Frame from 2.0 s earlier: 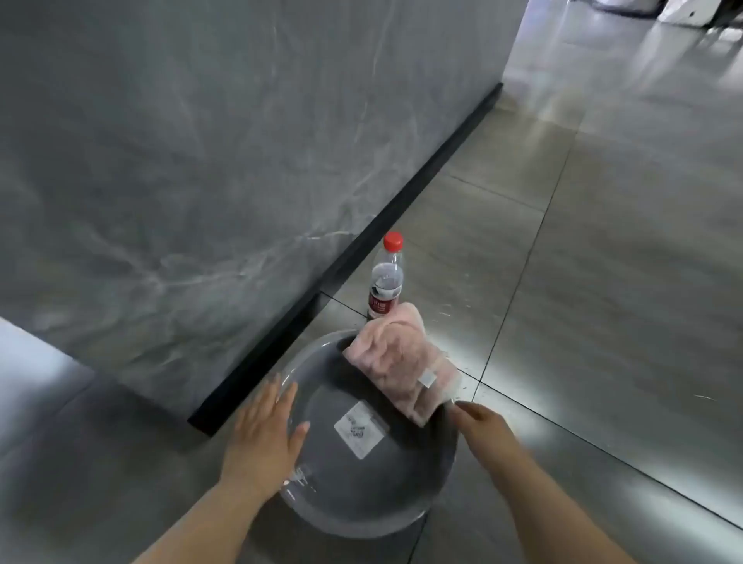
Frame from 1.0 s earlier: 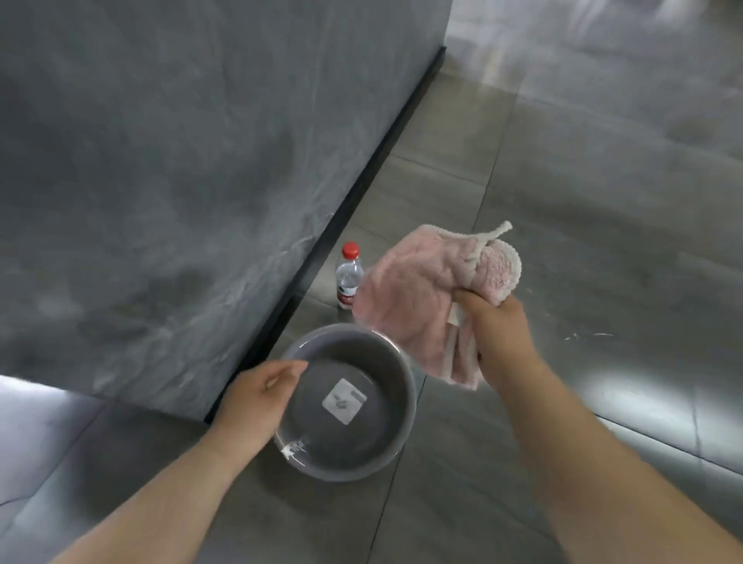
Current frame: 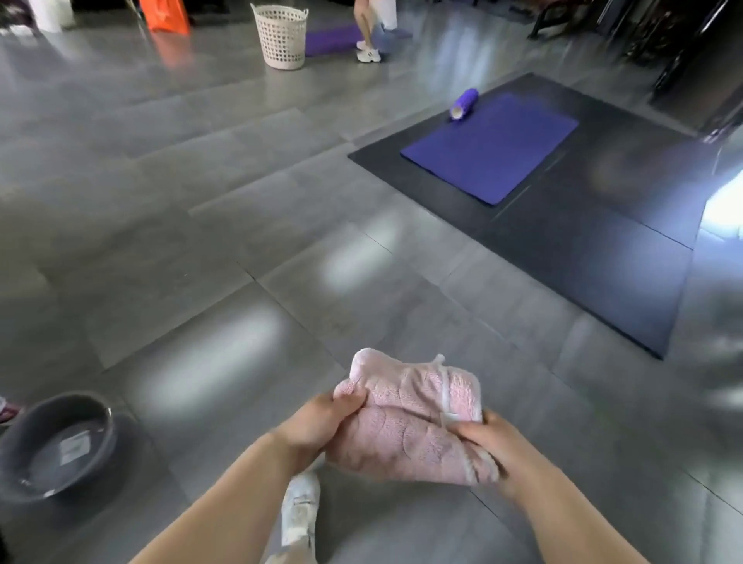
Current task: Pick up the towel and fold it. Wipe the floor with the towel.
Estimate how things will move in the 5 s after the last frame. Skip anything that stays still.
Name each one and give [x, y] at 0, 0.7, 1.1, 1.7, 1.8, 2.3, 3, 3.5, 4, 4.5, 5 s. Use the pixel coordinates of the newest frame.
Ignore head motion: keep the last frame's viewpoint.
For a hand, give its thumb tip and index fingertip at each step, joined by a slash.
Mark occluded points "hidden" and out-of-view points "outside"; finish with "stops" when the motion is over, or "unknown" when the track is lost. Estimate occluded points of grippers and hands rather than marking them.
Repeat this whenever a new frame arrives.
pink towel with white trim: [409, 419] [459, 285] [479, 266] [447, 363] [433, 366] [386, 402] [357, 367] [335, 412] [305, 432] [339, 398] [366, 381]
left hand: [371, 389]/[379, 411] [413, 301]/[451, 290] [457, 259]/[455, 268] [439, 417]/[441, 411] [422, 442]/[424, 435] [372, 479]/[354, 485] [364, 458]/[339, 472] [360, 458]/[350, 472] [355, 466]/[342, 473] stops
right hand: [436, 433]/[432, 417] [455, 308]/[434, 270] [470, 313]/[422, 286] [439, 364]/[442, 361] [423, 363]/[427, 359] [395, 408]/[380, 394] [358, 369]/[349, 358] [339, 413]/[323, 416] [307, 440]/[286, 438] [342, 406]/[331, 393] [369, 392]/[360, 377]

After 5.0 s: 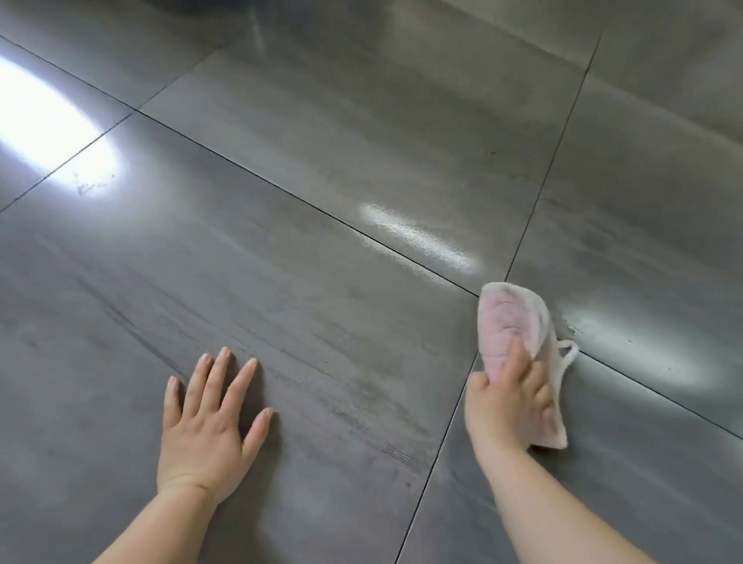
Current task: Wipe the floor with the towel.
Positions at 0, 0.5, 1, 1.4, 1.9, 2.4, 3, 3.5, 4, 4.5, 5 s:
pink towel with white trim: [518, 347] [599, 318] [329, 288] [509, 240] [552, 317] [458, 381] outside outside outside [693, 302] outside
left hand: [267, 391]/[250, 372] [277, 392]/[258, 371] [272, 389]/[253, 368] [269, 386]/[253, 373] [262, 400]/[247, 371] [259, 396]/[241, 365] [478, 342]/[481, 319] [621, 438]/[563, 423] [665, 392]/[643, 351] [737, 408]/[633, 334] [646, 395]/[578, 379]
right hand: [480, 374]/[508, 340] [588, 339]/[616, 319] [356, 324]/[326, 283] [497, 239]/[514, 226] [545, 340]/[562, 312] [479, 474]/[473, 388] outside outside outside [679, 319]/[690, 288] outside

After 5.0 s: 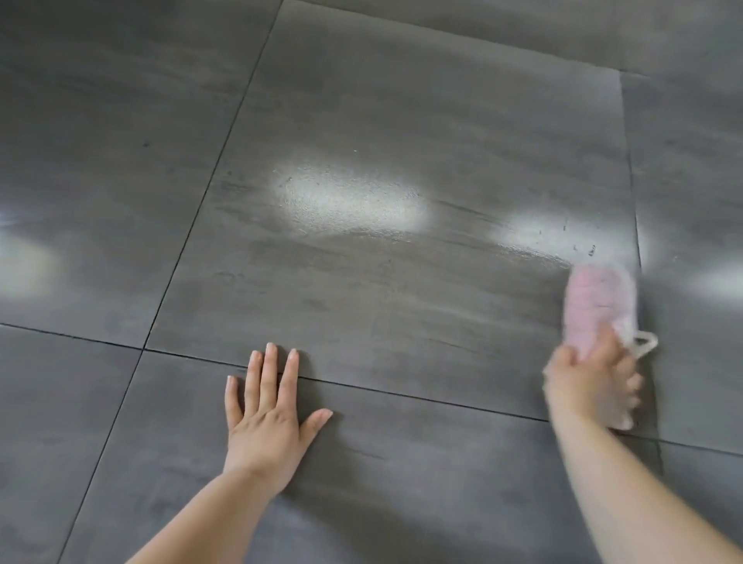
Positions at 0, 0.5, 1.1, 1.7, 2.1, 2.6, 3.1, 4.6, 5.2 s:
pink towel with white trim: [600, 323] outside [697, 436] [380, 208] [717, 273] [441, 263] [409, 382] [412, 388] [45, 286]
left hand: [326, 399]/[298, 386] [325, 443]/[289, 345] [310, 318]/[284, 279] [304, 322]/[285, 298] [305, 323]/[285, 294] [311, 320]/[283, 287] [303, 381]/[280, 326] [133, 424]/[75, 372] [79, 418]/outside
right hand: [570, 350]/[605, 330] outside [671, 469]/[715, 453] [409, 240]/[396, 215] [670, 299]/[706, 289] [457, 303]/[455, 267] [407, 450]/[422, 390] [430, 451]/[434, 392] [61, 332]/[55, 280]

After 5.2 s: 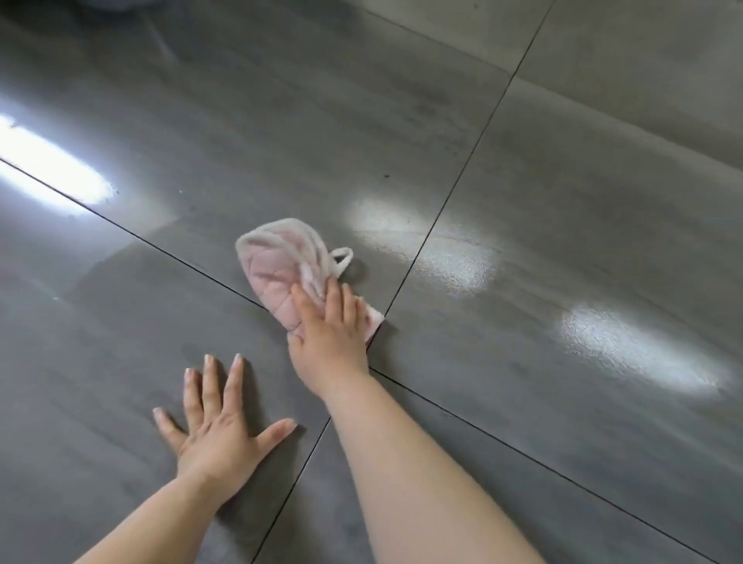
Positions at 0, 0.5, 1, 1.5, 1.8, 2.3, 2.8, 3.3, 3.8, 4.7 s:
pink towel with white trim: [297, 277] [567, 307] [433, 348] [534, 117] [474, 62] [387, 164] [161, 182] [389, 102] [291, 89] [287, 213]
left hand: [293, 403]/[229, 346] [293, 396]/[226, 339] [282, 404]/[227, 348] [114, 209]/[125, 176] outside/[4, 77] [80, 213]/[46, 186] [78, 217]/[66, 225] [73, 209]/[69, 223] [75, 211]/[74, 231] [135, 189]/[132, 211]
right hand: [299, 321]/[302, 273] [527, 332]/[565, 318] [452, 398]/[459, 361] [531, 176]/[547, 158] [452, 84]/[485, 99] [361, 201]/[388, 154] [150, 241]/[134, 209] [355, 132]/[380, 106] [291, 118]/[297, 89] [264, 265]/[262, 230]

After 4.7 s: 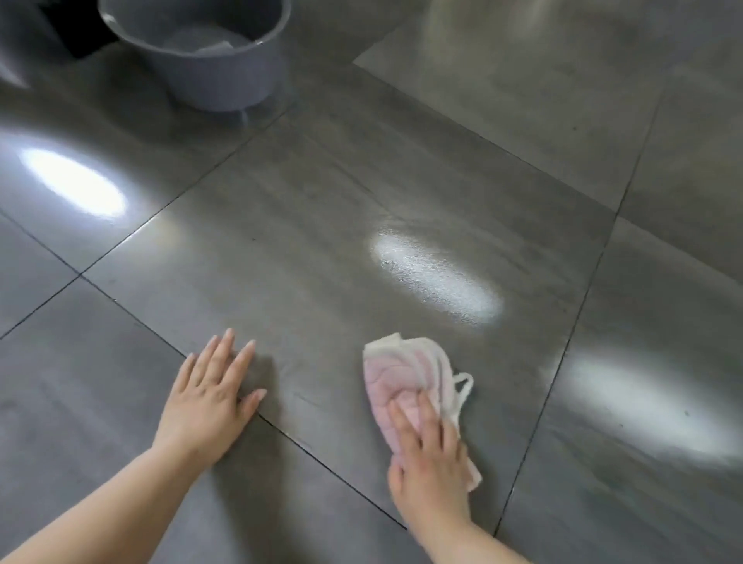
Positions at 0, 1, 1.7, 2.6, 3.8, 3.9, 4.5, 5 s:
pink towel with white trim: [416, 395] [628, 408] [578, 358] hidden hidden hidden outside outside
left hand: [269, 368]/[246, 360] [354, 375]/[328, 320] [357, 386]/[324, 320] unknown
right hand: [394, 466]/[385, 409] [609, 448]/[630, 397] [563, 394]/[576, 350] unknown

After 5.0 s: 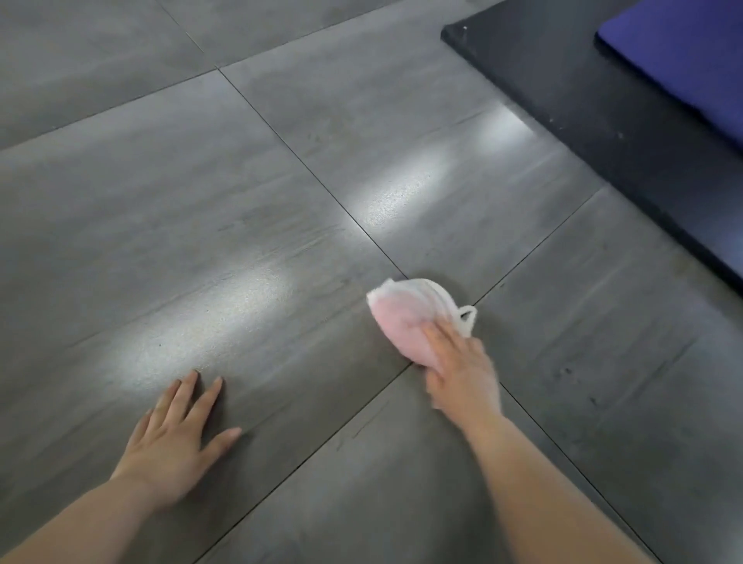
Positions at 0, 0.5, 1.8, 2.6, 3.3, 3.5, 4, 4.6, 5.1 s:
pink towel with white trim: [420, 326] [275, 357] [366, 327] [55, 319] outside outside outside outside outside
left hand: [242, 413]/[214, 360] [221, 454]/[167, 377] [151, 497]/[136, 433] outside outside outside outside outside outside
right hand: [437, 359]/[431, 317] [263, 434]/[270, 361] [388, 364]/[376, 329] [95, 331]/[74, 336] outside outside outside outside outside

